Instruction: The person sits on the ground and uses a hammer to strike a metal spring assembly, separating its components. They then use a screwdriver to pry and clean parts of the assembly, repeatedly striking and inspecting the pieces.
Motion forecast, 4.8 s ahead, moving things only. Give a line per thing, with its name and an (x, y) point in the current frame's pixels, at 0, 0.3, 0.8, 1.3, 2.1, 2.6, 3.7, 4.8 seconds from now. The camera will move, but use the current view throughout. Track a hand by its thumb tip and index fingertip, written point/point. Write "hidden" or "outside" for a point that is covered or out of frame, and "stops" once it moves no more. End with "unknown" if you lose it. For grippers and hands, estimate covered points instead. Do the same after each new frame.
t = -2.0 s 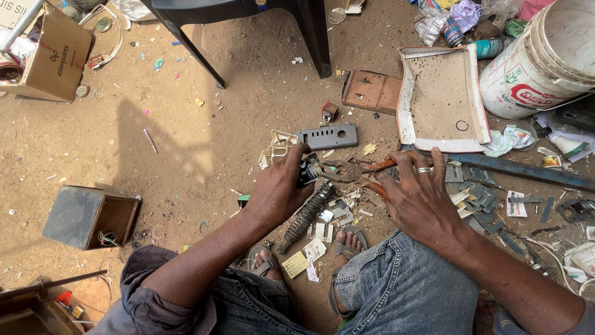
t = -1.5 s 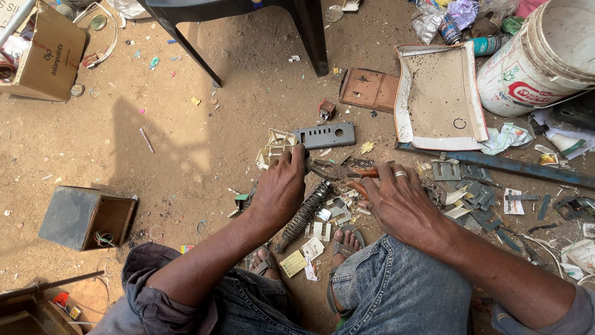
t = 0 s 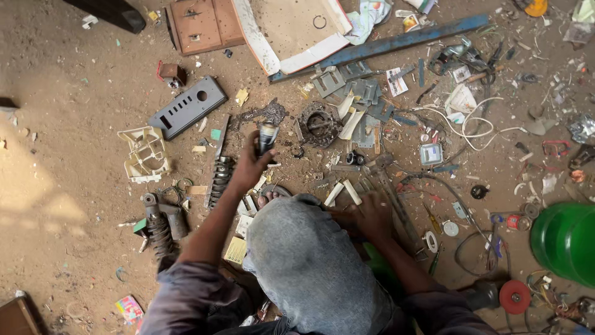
black cylindrical motor part: (266, 139) (298, 134) (304, 134) (304, 133) (318, 128) (315, 129) (317, 124) (318, 120)
metal hammer: (383, 186) (379, 182) (359, 155) (330, 144) (354, 135) (342, 137) (397, 124) (400, 117)
left hand: (273, 153)/(261, 133) (298, 151)/(287, 133) (299, 153)/(288, 132) (291, 151)/(299, 131) (309, 144)/(299, 140) (304, 142)/(302, 132) (306, 143)/(306, 138) (302, 136)/(303, 138)
right hand: (353, 209)/(359, 198) (381, 205)/(394, 190) (367, 189)/(370, 185) (342, 172)/(346, 182) (359, 162)/(364, 177) (349, 168)/(351, 171) (376, 156)/(375, 172) (378, 147)/(373, 157)

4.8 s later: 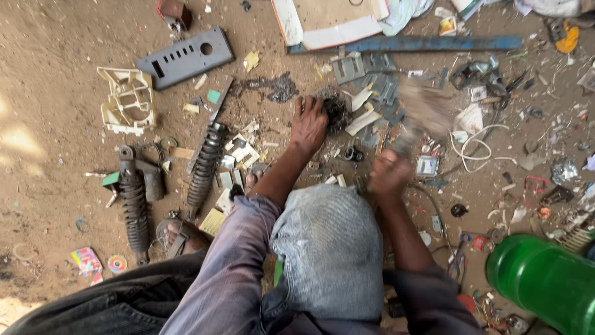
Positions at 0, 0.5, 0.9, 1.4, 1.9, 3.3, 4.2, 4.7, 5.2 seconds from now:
black cylindrical motor part: (333, 111) (336, 104) (334, 116) (324, 115) (291, 148) (274, 139) (277, 137) (274, 132) (282, 137)
metal hammer: (416, 126) (433, 116) (402, 129) (346, 199) (336, 210) stops
small round metal end cap: (352, 154) (352, 154) (352, 154) (352, 154) (351, 153) (431, 244) (458, 246) (425, 242) (410, 248)
left hand: (313, 124)/(313, 126) (319, 114)/(318, 109) (312, 126)/(318, 121) (322, 130)/(311, 114) (296, 162)/(282, 149) (280, 155)/(266, 149) (284, 154)/(268, 142) (280, 151)/(264, 138) (289, 155)/(273, 134)
right hand: (389, 152)/(381, 160) (401, 144)/(387, 152) (397, 165)/(390, 181) (354, 220)/(367, 215) (344, 154)/(355, 145) (421, 244)/(441, 239) (441, 242)/(462, 228) (418, 236)/(432, 223) (351, 225)/(357, 213)

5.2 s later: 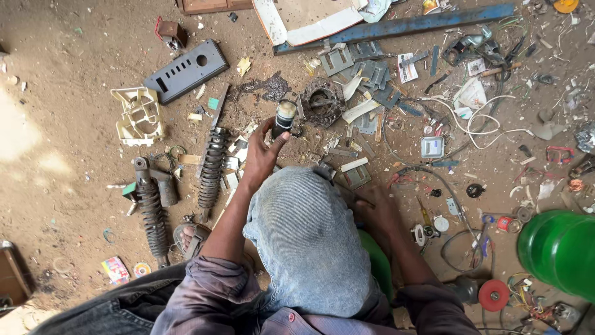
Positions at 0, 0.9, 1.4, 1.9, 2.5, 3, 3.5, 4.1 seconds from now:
black cylindrical motor part: (284, 119) (327, 100) (321, 94) (324, 97) (324, 99) (323, 95) (323, 96) (323, 101)
metal hammer: (342, 187) (365, 129) (345, 124) (342, 135) (378, 98) (397, 102) (384, 91) (376, 119)
left hand: (290, 134)/(276, 119) (313, 114)/(317, 101) (303, 111)/(317, 96) (314, 114)/(305, 82) (308, 109)/(306, 101) (305, 111)/(306, 103) (307, 117)/(307, 101) (307, 116)/(303, 107)
right hand: (362, 207)/(368, 195) (365, 168)/(366, 178) (352, 155)/(353, 168) (347, 164)/(350, 175) (372, 144)/(370, 156) (384, 146)/(377, 160) (377, 142)/(374, 157) (372, 148)/(370, 162)

